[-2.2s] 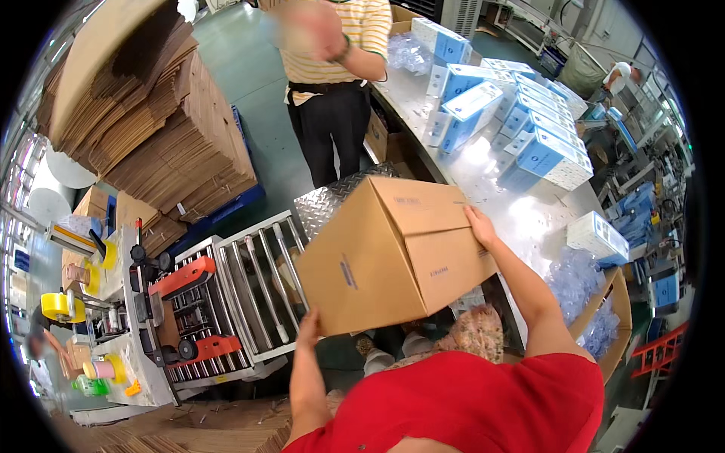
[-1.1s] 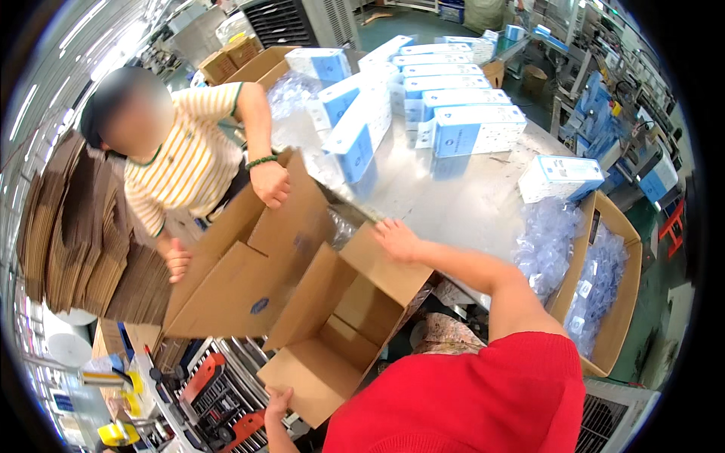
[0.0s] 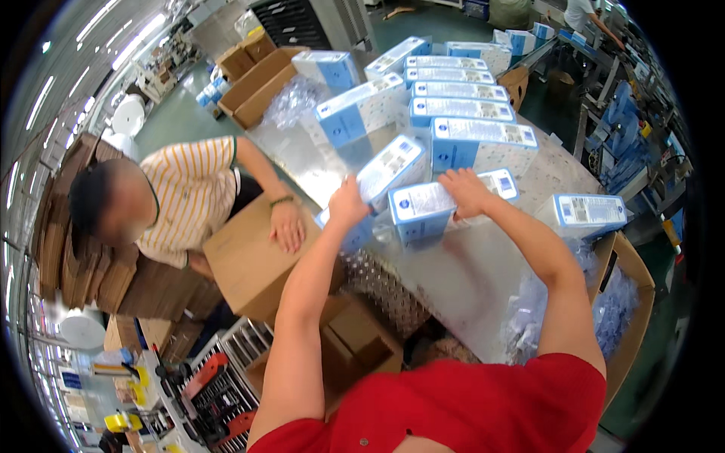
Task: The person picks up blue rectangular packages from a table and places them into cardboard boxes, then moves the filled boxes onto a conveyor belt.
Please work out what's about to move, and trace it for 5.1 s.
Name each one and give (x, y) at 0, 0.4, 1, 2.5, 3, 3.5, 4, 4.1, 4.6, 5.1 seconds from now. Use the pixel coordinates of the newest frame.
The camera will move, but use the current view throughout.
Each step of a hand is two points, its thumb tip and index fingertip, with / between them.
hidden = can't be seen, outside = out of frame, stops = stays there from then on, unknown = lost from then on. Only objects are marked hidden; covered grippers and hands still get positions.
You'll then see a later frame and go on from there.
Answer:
blue and white package: (374, 187) (220, 291) (372, 361) (366, 350) hidden hidden hidden hidden hidden hidden
blue and white package: (451, 204) (426, 187) (325, 345) (358, 333) (358, 333) (358, 333) hidden hidden hidden hidden
blue and white package: (484, 144) (484, 144) (484, 144) (423, 230) (306, 353) (360, 368) (375, 375) stops
blue and white package: (461, 112) (461, 112) (461, 112) (461, 112) (452, 128) (430, 168) (341, 347) (351, 331) stops
left hand: (369, 208)/(355, 181) (253, 349)/(221, 307) (356, 374)/(356, 357) (417, 239)/(422, 211) (303, 392)/(277, 359) (383, 372)/(372, 348) (387, 348)/(374, 331) (392, 348)/(382, 337) (382, 348)/(378, 320) (370, 340)/(366, 325)
right hand: (461, 217)/(446, 182) (433, 205)/(451, 159) (342, 347)/(320, 330) (449, 167)/(451, 128) (472, 132)/(475, 103) (454, 169)/(457, 135) (373, 333)/(346, 324) (367, 325)/(349, 316) (459, 250)/(457, 245) (507, 245)/(505, 242)

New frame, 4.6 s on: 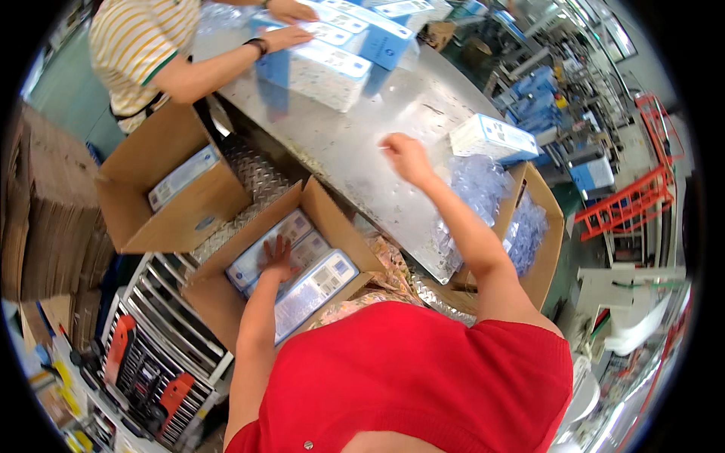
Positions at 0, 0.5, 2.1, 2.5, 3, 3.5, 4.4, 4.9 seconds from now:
brown cardboard box: (283, 272) (283, 272) (283, 272) (283, 272) (283, 272) (283, 272) (290, 257) (288, 267)
blue and white package: hidden hidden (295, 63) (284, 78) (217, 185) (280, 257) (288, 258) hidden
blue and white package: hidden hidden (403, 93) (409, 97) (374, 83) (244, 314) (317, 241) (317, 241)
left hand: (299, 271)/(289, 241) (286, 261)/(278, 247) (316, 90)/(319, 55) (278, 99)/(275, 61) (219, 252)/(183, 216) (281, 265)/(271, 243) (277, 308)/(235, 284) (286, 323)/(266, 287)
right hand: (386, 150)/(384, 145) (422, 157)/(420, 154) (393, 115)/(376, 80) (401, 114)/(394, 87) (401, 121)/(413, 74) (289, 281)/(258, 232) (321, 176)/(325, 151) (277, 266)/(284, 257)

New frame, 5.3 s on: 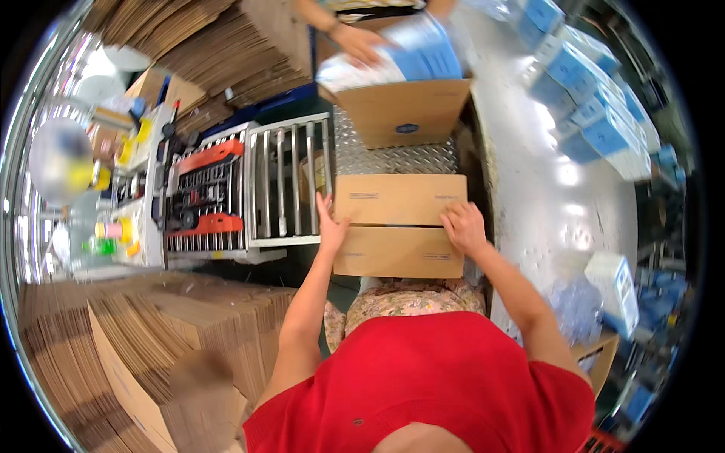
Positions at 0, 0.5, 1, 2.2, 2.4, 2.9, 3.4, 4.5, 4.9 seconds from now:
brown cardboard box: (400, 225) (354, 197) (243, 154) (200, 174) (200, 174) (200, 174) hidden hidden hidden
brown cardboard box: hidden hidden hidden hidden hidden hidden (134, 413) (453, 184) (380, 200)
left hand: (354, 218)/(320, 193) (336, 174)/(324, 153) (240, 147)/(223, 137) (247, 218)/(215, 203) (269, 210)/(237, 192) (155, 317)/(142, 325) (196, 416)/(163, 419) (313, 208)/(303, 183) (266, 158)/(264, 151)
right hand: (445, 220)/(448, 215) (420, 209)/(445, 193) (306, 146)/(324, 123) (401, 189)/(400, 190) (393, 190)/(392, 190) (363, 196)/(361, 195) (337, 197)/(334, 199) (374, 202)/(397, 178) (438, 181)/(445, 174)

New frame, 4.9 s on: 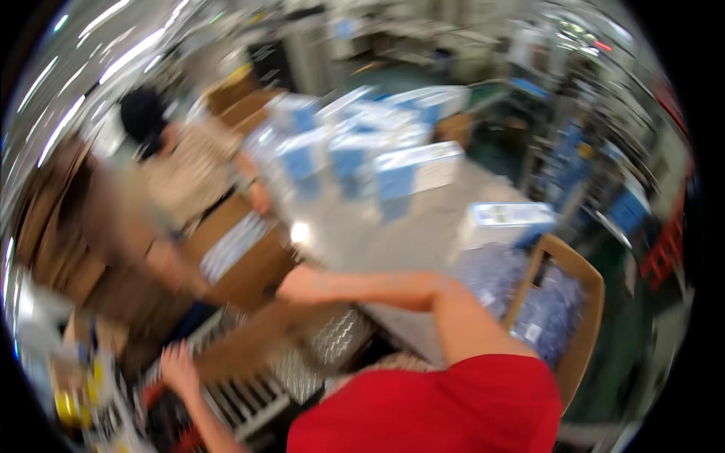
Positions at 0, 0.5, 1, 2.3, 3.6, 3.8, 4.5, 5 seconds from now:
brown cardboard box: (261, 340) (232, 341) (234, 350) (259, 354) (252, 368) (256, 366) (300, 354) (301, 361)
left hand: (185, 350)/(182, 346) (197, 341)/(185, 345) (211, 421)/(201, 391) (235, 366)/(229, 362) (238, 375)/(204, 369) (224, 390)/(216, 386) (244, 387)/(247, 387) (227, 295)/(213, 273)
right hand: (295, 304)/(298, 296) (268, 316)/(271, 282) (287, 275)/(286, 255) (275, 319)/(265, 297) (279, 322)/(275, 287) (285, 313)/(274, 280) (343, 287)/(349, 277) (362, 198)/(358, 172)

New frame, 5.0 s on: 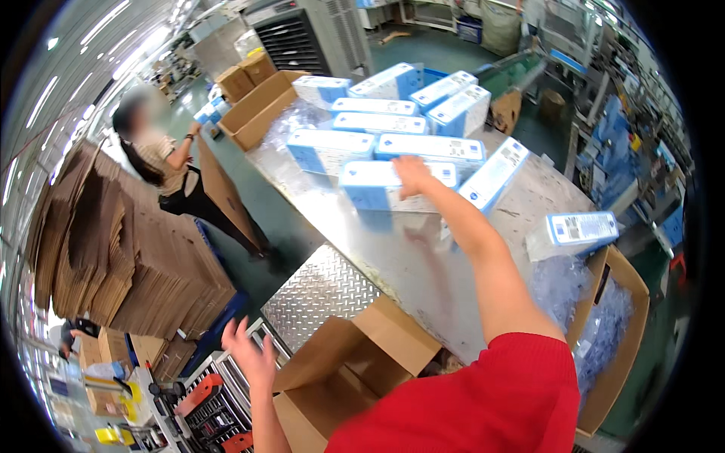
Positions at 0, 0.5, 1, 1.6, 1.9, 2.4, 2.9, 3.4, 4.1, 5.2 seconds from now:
blue and white package: (399, 185) (396, 246) (306, 283) (351, 389) (384, 394) (387, 392) (376, 384) (376, 383) hidden hidden
blue and white package: (492, 183) (488, 188) (453, 247) (232, 414) (333, 380) (345, 371) (351, 376) (349, 371) hidden hidden
blue and white package: (433, 153) (433, 153) (433, 153) (433, 153) (433, 153) (433, 153) (433, 153) (431, 170) (408, 248) (304, 330)
blue and white package: (460, 110) (460, 110) (460, 110) (460, 110) (460, 110) (460, 110) (460, 110) (460, 110) (457, 113) (414, 167)
left hand: (265, 340)/(245, 321) (402, 262)/(396, 231) (284, 324)/(261, 288) (362, 390)/(352, 373) (393, 396)/(382, 378) (392, 396)/(392, 381) (377, 388)/(381, 384) (357, 314)/(359, 303) (412, 276)/(405, 239) (306, 384)/(282, 350)
right hand: (404, 198)/(396, 167) (499, 194)/(480, 175) (451, 262)/(433, 230) (299, 398)/(259, 358) (344, 381)/(318, 373) (356, 373)/(338, 368) (359, 381)/(347, 375) (441, 180)/(435, 148) (435, 124)/(427, 111) (445, 195)/(453, 160)

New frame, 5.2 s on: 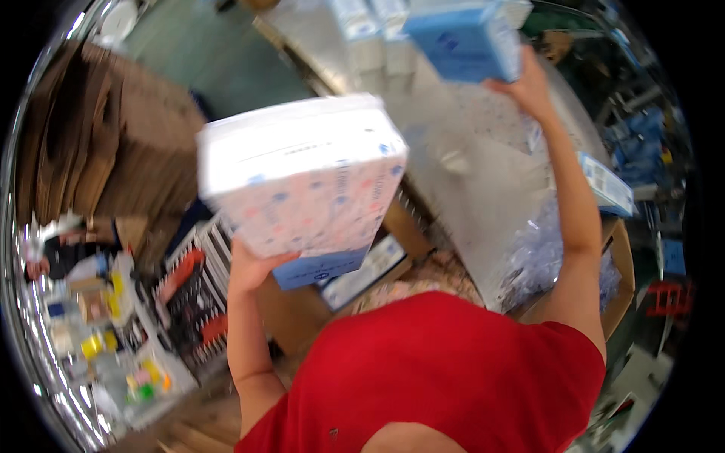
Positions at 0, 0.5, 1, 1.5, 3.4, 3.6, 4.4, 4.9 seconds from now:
blue and white package: (306, 187) (369, 282) (363, 285) stops
blue and white package: (464, 40) (235, 267) (330, 242) (334, 236) (393, 206) (393, 206) (393, 206) hidden
blue and white package: (394, 28) (394, 28) (394, 28) (394, 28) (394, 21) (464, 86) (495, 126) (450, 115)
blue and white package: (357, 32) (357, 32) (357, 32) (357, 32) (357, 32) (357, 32) (396, 61) (325, 224)
left hand: (295, 259)/(272, 215) (368, 265)/(360, 246) (358, 276)/(350, 269) (339, 269)/(328, 253) (311, 79)/(328, 59) (317, 38)/(341, 26) (394, 79)/(396, 36) (313, 260)/(275, 212)
right hand: (490, 80)/(507, 52) (320, 266)/(298, 210) (345, 255)/(330, 245) (366, 239)/(364, 234) (394, 64)/(408, 31) (493, 141)/(485, 90) (487, 150)/(482, 114) (469, 140)/(475, 97)

